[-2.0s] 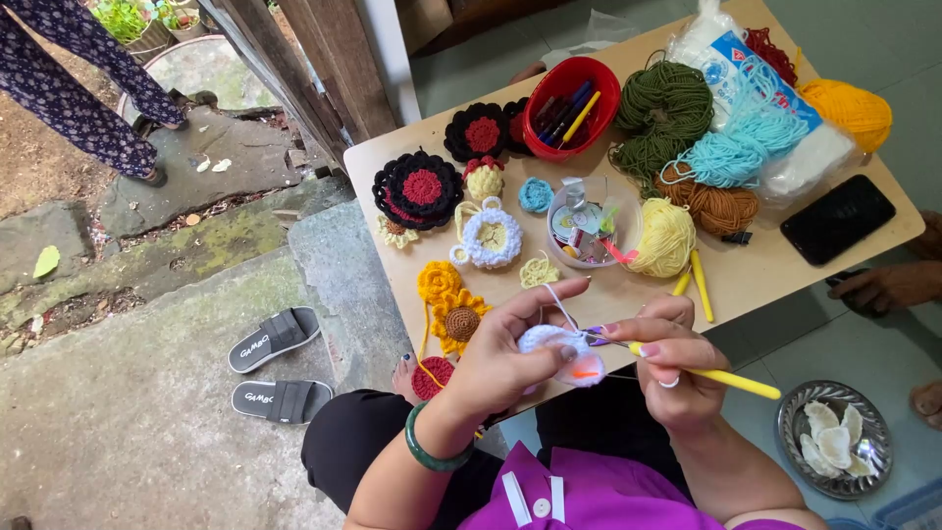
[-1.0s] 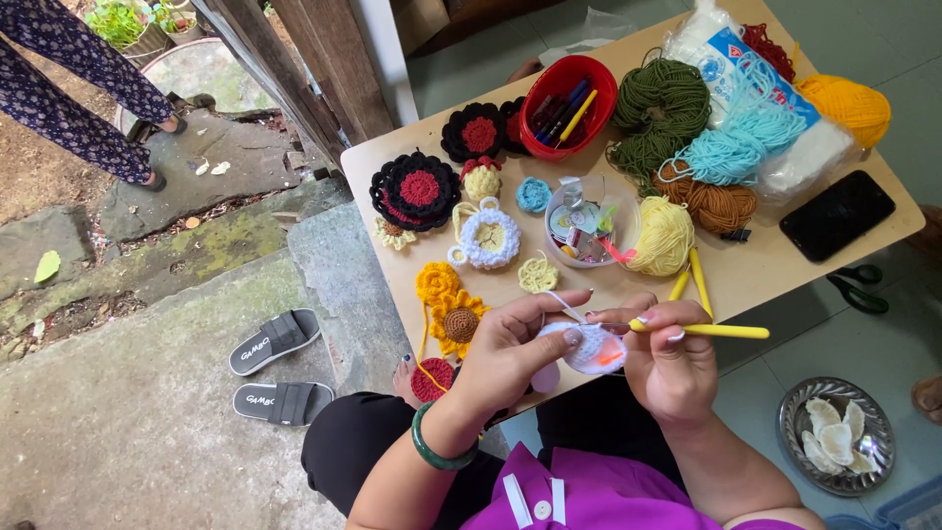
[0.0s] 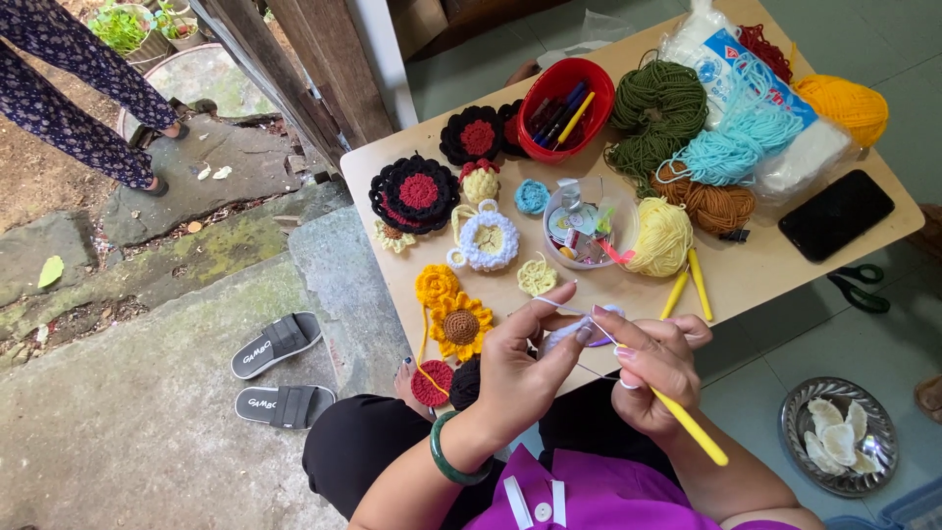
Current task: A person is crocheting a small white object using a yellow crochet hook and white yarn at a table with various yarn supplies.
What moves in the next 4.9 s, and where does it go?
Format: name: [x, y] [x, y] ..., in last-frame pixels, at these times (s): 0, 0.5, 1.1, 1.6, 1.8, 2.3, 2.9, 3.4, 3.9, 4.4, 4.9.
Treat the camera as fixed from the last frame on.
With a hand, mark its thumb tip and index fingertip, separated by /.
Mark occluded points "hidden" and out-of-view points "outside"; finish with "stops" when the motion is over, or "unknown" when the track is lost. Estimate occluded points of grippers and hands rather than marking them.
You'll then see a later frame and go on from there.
yellow crochet hook: [665, 399] [687, 383] [636, 384] [683, 366] [686, 337] [673, 339] [686, 329] [663, 390] [661, 406] [698, 325] [639, 387]
small white crochet piece: [577, 333] [572, 363] [572, 345] [559, 355] [552, 361] [588, 353] [575, 364] [568, 336] [598, 368] [570, 352] [579, 350]
left hand: [586, 334]/[577, 285] [570, 352]/[580, 292] [597, 352]/[584, 279] [571, 360]/[575, 277] [564, 367]/[583, 293] [587, 348]/[581, 290] [567, 350]/[580, 299] [570, 333]/[569, 292] [599, 366]/[612, 309] [575, 344]/[588, 293] [604, 355]/[592, 286]
right hand: [616, 387]/[619, 360] [651, 399]/[625, 372] [599, 367]/[589, 363] [658, 378]/[635, 364] [683, 348]/[651, 341] [660, 340]/[634, 334] [667, 341]/[644, 341] [623, 377]/[618, 364] [627, 393]/[628, 389] [697, 328]/[664, 329] [598, 370]/[601, 370]

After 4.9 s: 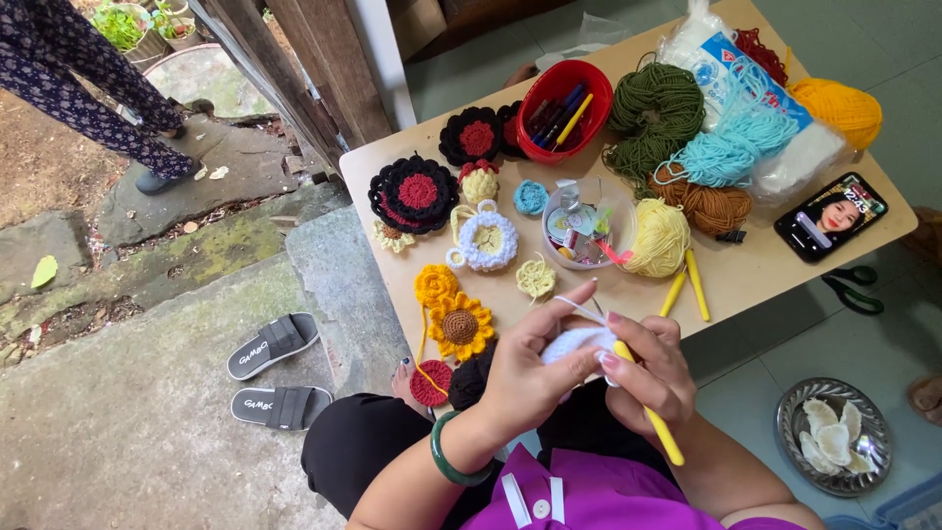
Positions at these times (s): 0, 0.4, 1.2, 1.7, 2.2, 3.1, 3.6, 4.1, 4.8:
yellow crochet hook: [639, 386] [688, 364] [676, 339] [684, 333] [693, 325] [669, 400] [657, 397] [696, 346] [682, 376]
left hand: [605, 354]/[593, 285] [583, 358]/[582, 286] [599, 358]/[596, 305] [591, 334]/[587, 293] [580, 337]/[590, 300] [580, 334]/[576, 294] [591, 357]/[601, 305] [574, 343]/[587, 295] [595, 358]/[598, 294]
right hand: [598, 369]/[601, 369] [669, 374]/[647, 354] [663, 346]/[636, 337] [676, 334]/[648, 324] [680, 331]/[652, 330] [627, 382]/[632, 366] [622, 388]/[622, 377] [677, 351]/[654, 346] [660, 379]/[653, 360]

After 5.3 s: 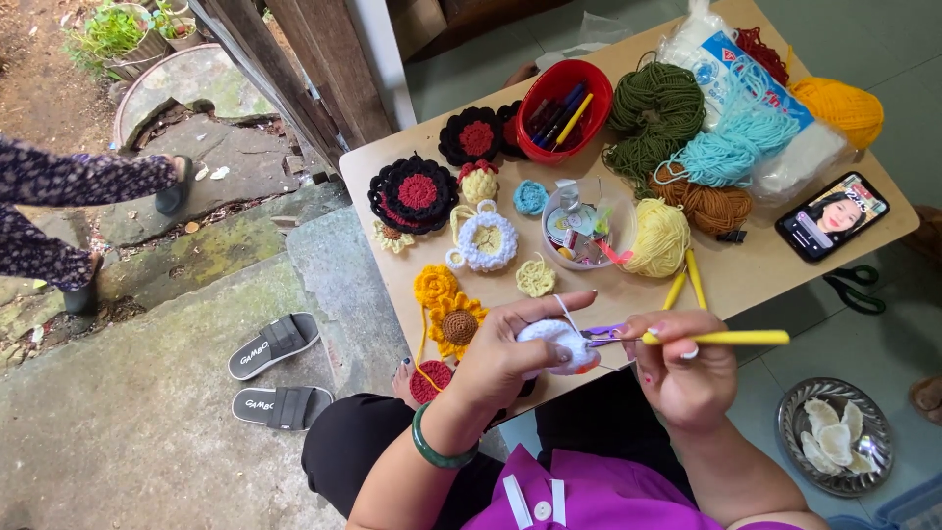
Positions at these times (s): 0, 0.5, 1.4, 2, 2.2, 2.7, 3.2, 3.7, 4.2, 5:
yellow crochet hook: [695, 337] [671, 343] [692, 336] [640, 394] [655, 398] [696, 351] [655, 395] [674, 389] [696, 359] [681, 341]
small white crochet piece: [558, 346] [576, 347] [567, 358] [580, 336] [591, 362] [569, 355] [570, 352] [585, 358] [569, 340] [586, 348]
left hand: [570, 357]/[580, 299] [591, 344]/[582, 297] [571, 341]/[581, 303] [596, 344]/[582, 287] [598, 357]/[597, 304] [573, 347]/[586, 297] [593, 361]/[578, 278] [599, 357]/[585, 281] [587, 348]/[570, 270] [598, 345]/[584, 280]
right hand: [686, 347]/[656, 334] [648, 345]/[622, 334] [668, 341]/[651, 341] [601, 376]/[601, 369] [618, 391]/[615, 384] [681, 357]/[656, 349] [625, 384]/[624, 372] [643, 390]/[639, 379] [676, 367]/[656, 350] [667, 345]/[641, 340]

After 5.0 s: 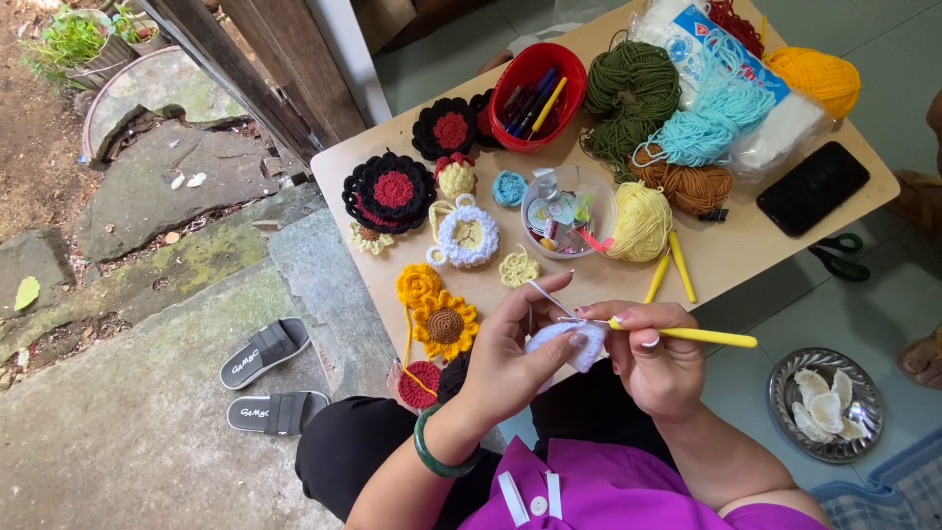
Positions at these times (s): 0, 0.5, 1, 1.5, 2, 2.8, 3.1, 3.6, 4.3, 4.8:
yellow crochet hook: [665, 331] [667, 313] [682, 346] [668, 385] [666, 381] [683, 377] [680, 334] [637, 390] [687, 368] [668, 346]
small white crochet piece: [571, 343] [570, 343] [555, 347] [558, 333] [563, 333] [562, 356] [557, 350] [569, 365] [550, 368] [576, 360]
left hand: [582, 339]/[565, 274] [565, 331]/[562, 274] [556, 337]/[553, 282] [562, 330]/[548, 285] [565, 330]/[555, 283] [563, 344]/[554, 273] [568, 344]/[559, 264] [588, 364]/[568, 279] [556, 369]/[560, 278] [588, 360]/[556, 265]
right hand: [652, 337]/[625, 331] [663, 316]/[637, 313] [654, 353]/[634, 345] [629, 376]/[627, 365] [626, 369]/[622, 358] [662, 386]/[634, 360] [682, 341]/[650, 333] [604, 398]/[607, 386] [665, 381]/[648, 371] [649, 353]/[623, 346]

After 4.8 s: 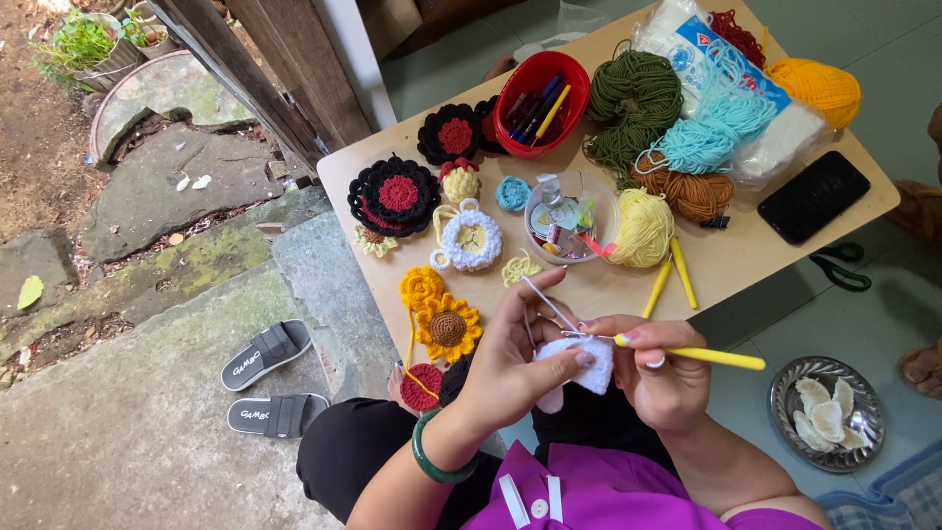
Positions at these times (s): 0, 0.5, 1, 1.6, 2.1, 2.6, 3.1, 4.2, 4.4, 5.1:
yellow crochet hook: [671, 349] [678, 324] [665, 374] [656, 388] [691, 343] [686, 330] [681, 328] [650, 402] [643, 395] [692, 362]
small white crochet piece: [580, 362] [570, 367] [558, 342] [582, 350] [573, 363] [567, 356] [570, 358] [570, 340] [580, 338] [563, 358]
left hand: [592, 363]/[561, 269] [562, 350]/[549, 270] [552, 337]/[534, 265] [578, 339]/[535, 260] [571, 348]/[548, 261] [564, 342]/[540, 260] [567, 342]/[543, 261] [577, 345]/[543, 279] [584, 345]/[521, 267] [562, 346]/[544, 257]
right hand: [653, 356]/[626, 349] [668, 333]/[641, 330] [618, 367]/[610, 351] [615, 387]/[616, 361] [677, 356]/[648, 342] [672, 337]/[646, 331] [677, 333]/[651, 327] [611, 383]/[617, 370] [609, 376]/[616, 364] [669, 361]/[651, 353]

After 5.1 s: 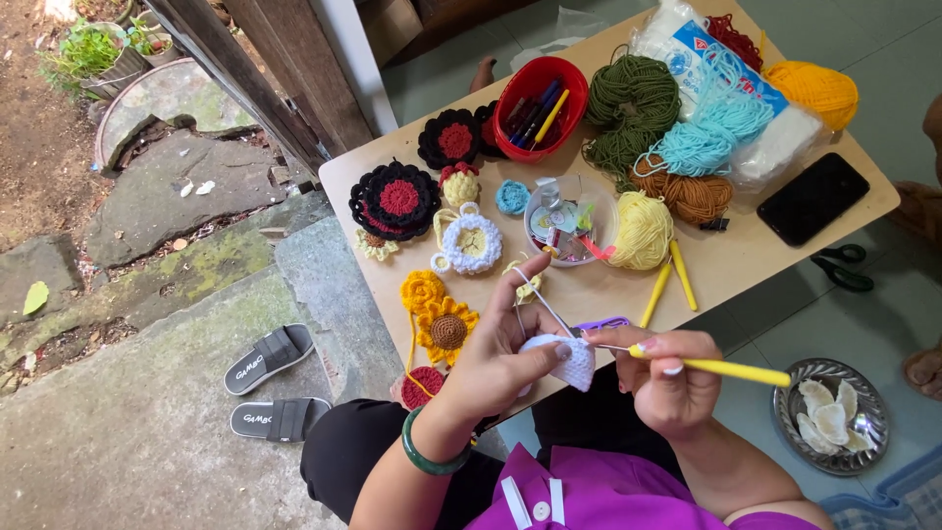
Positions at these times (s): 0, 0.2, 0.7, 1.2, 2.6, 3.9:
yellow crochet hook: [692, 362] [680, 347] [655, 406] [674, 380] [675, 320] [649, 407]
small white crochet piece: [564, 359] [561, 355] [577, 381] [557, 366] [572, 360] [573, 337]
left hand: [563, 347]/[545, 259] [566, 354]/[543, 260] [590, 372]/[575, 279] [567, 357]/[547, 265] [568, 351]/[554, 266] [582, 345]/[538, 274]
right hand: [670, 362]/[652, 354] [674, 354]/[644, 341] [621, 406]/[618, 398] [647, 388]/[639, 374] [668, 327]/[640, 325] [617, 387]/[621, 376]

